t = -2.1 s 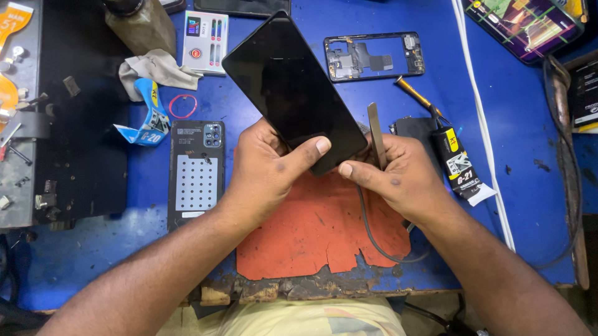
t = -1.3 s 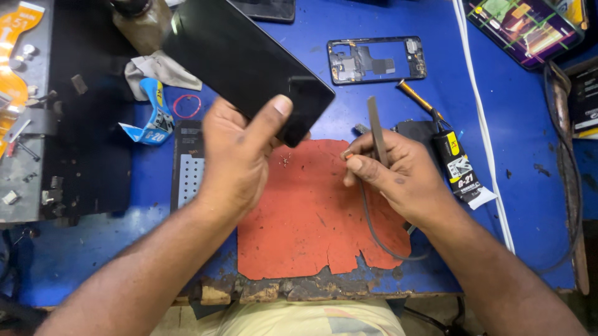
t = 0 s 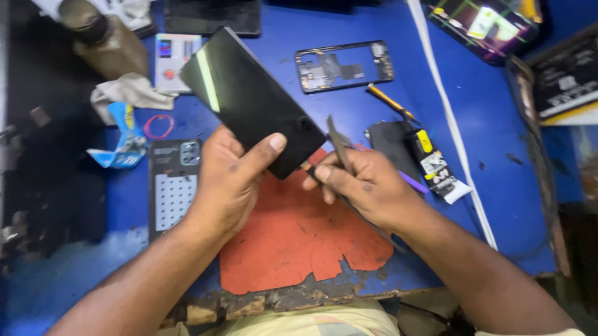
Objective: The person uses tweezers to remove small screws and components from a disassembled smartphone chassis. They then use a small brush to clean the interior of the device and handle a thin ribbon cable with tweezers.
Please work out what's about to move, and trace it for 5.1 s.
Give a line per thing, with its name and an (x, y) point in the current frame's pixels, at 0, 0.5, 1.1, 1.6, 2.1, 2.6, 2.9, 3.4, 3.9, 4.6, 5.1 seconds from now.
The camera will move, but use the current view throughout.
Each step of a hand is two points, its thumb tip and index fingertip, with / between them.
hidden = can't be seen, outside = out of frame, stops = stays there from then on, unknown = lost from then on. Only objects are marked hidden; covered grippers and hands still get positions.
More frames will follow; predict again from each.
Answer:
black smartphone: (253, 103) (250, 95) (250, 103) (256, 109) (249, 102) (254, 115) (265, 121) (233, 66) (183, 69) (214, 107) (214, 107)
black charging cable: (388, 238) (382, 237) (382, 228) (384, 227) (379, 234) (353, 233) (328, 253) (308, 220) (290, 151) (327, 154) (327, 154)
plain steel tweezers: (340, 149) (345, 150) (345, 145) (345, 142) (341, 141) (358, 124) (350, 114) (309, 38) (242, 37) (349, 60) (342, 91)
black phone chassis frame: (344, 66) (344, 66) (344, 66) (344, 66) (344, 66) (344, 66) (344, 66) (344, 66) (344, 66) (333, 68) (302, 78)
left hand: (277, 139)/(276, 116) (285, 137)/(277, 117) (282, 138)/(278, 119) (278, 135)/(279, 127) (285, 142)/(284, 127) (287, 150)/(287, 126) (289, 158)/(283, 133) (287, 168)/(277, 165) (305, 202)/(312, 185) (296, 189)/(301, 175) (153, 81)/(145, 74)
right hand: (322, 171)/(313, 182) (325, 164)/(316, 175) (324, 166)/(315, 180) (323, 165)/(314, 179) (320, 165)/(311, 176) (337, 145)/(326, 147) (320, 155)/(315, 141) (296, 82)/(291, 75) (243, 77)/(238, 67) (357, 78)/(358, 64) (343, 97)/(335, 88)

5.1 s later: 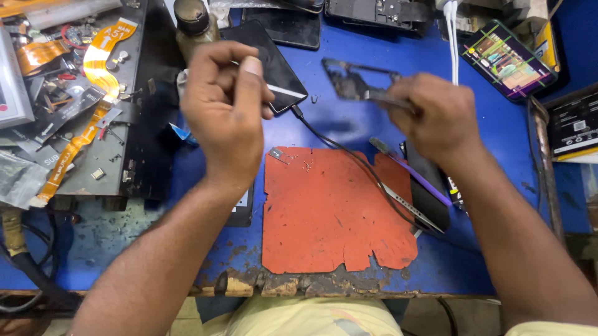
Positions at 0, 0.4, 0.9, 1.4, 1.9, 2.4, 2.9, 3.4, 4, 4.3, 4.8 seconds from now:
plain steel tweezers: (391, 101) (322, 297) (470, 226) (325, 208) (315, 218) (317, 209) (312, 215) (309, 213) (433, 158) (397, 205) (374, 209)
black phone chassis frame: (366, 82) (331, 237) (322, 211) (318, 220) (312, 220) (311, 218) (307, 220) (307, 222) (321, 217) (325, 220) (326, 224)
left hand: (252, 61)/(248, 55) (235, 62)/(231, 65) (287, 208)/(286, 187) (305, 254)/(290, 194) (303, 254)/(288, 193) (302, 253)/(285, 189) (304, 254)/(281, 184) (304, 255)/(282, 183) (305, 257)/(282, 182) (307, 257)/(301, 204) (308, 257)/(306, 220)
right hand: (390, 106)/(386, 97) (344, 281)/(328, 260) (446, 230)/(418, 243) (334, 207)/(328, 195) (327, 218)/(325, 200) (326, 213)/(318, 194) (321, 217)/(316, 198) (313, 216)/(307, 199) (392, 167)/(383, 193) (367, 213)/(364, 205) (346, 213)/(354, 205)

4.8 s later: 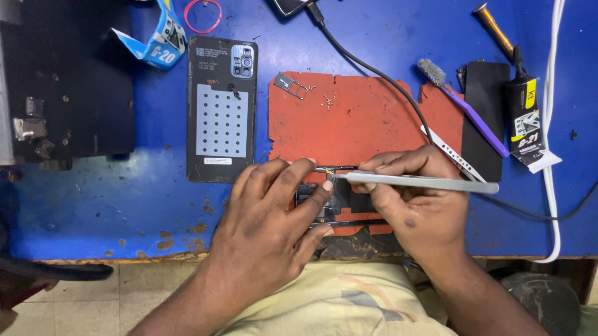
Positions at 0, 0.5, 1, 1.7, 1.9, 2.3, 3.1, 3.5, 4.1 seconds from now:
plain steel tweezers: (416, 181) (412, 180) (400, 205) (411, 172) (411, 168) (411, 167) (403, 158) stops
right hand: (376, 181)/(389, 173) (372, 178)/(386, 173) (363, 186)/(378, 190) (374, 173)/(384, 171) (378, 168)/(385, 166) (378, 167)/(385, 165) (380, 159)/(381, 156) stops

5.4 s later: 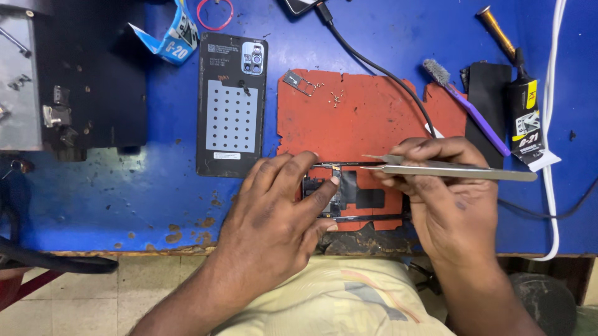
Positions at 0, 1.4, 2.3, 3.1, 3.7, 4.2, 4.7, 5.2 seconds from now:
plain steel tweezers: (450, 171) (385, 232) (366, 236) (356, 233) (366, 237) (356, 232) stops
right hand: (413, 168)/(419, 157) (353, 205)/(355, 197) (343, 212)/(345, 202) (339, 213)/(336, 203) (343, 211)/(343, 201) (341, 213)/(336, 203) (340, 210)/(334, 201) (340, 216)/(335, 203)

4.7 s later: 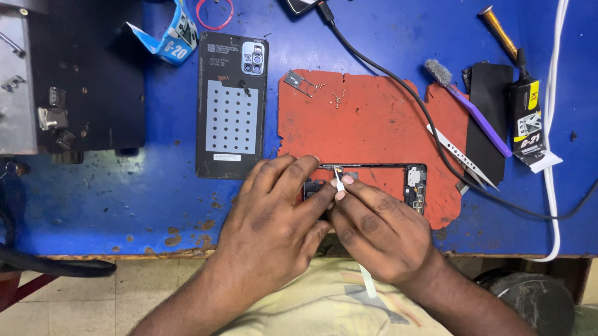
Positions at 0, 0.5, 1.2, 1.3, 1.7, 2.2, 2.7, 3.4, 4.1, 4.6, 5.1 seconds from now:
plain steel tweezers: (355, 233) (356, 233) (360, 237) (360, 237) (398, 244) (453, 184) (411, 225) (391, 231) (385, 232) (409, 224) (418, 224)
black phone chassis frame: (364, 191) (365, 191) (365, 190) (365, 190) (363, 190) (361, 193) (360, 192) (356, 194) stops
left hand: (324, 228)/(330, 187) (322, 230)/(329, 187) (320, 228)/(321, 183) (318, 228)/(324, 177) (327, 230)/(324, 176) (328, 230)/(324, 175) (332, 231)/(320, 173) (336, 232)/(318, 172) stops
right hand: (340, 210)/(335, 200) (340, 216)/(335, 202) (334, 222)/(330, 203) (333, 223)/(328, 203) (350, 218)/(346, 213) (401, 177)/(424, 168) (372, 196)/(375, 189) (367, 210)/(366, 200) (366, 214)/(358, 201) (369, 197)/(366, 190) (367, 197)/(367, 191)

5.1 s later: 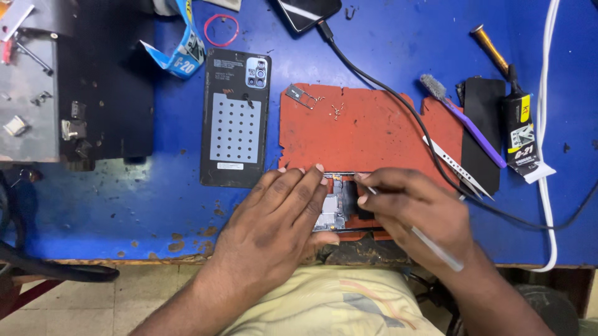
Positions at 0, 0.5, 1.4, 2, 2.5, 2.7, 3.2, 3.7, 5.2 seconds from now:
plain steel tweezers: (416, 231) (419, 229) (386, 240) (434, 219) (425, 158) (423, 157) (412, 124) (396, 113) (357, 212)
left hand: (337, 239)/(321, 181) (336, 238)/(319, 179) (333, 236)/(320, 178) (333, 237)/(317, 179) (331, 238)/(318, 180) (332, 239)/(318, 181) (331, 238)/(319, 183) (332, 238)/(318, 183) (324, 238)/(315, 184)
right hand: (367, 204)/(366, 198) (377, 203)/(380, 196) (364, 213)/(369, 212) (380, 190)/(388, 195) (381, 174)/(406, 155) (381, 173)/(404, 154) (372, 158)/(389, 134) (369, 147)/(377, 122) (354, 173)/(359, 162)

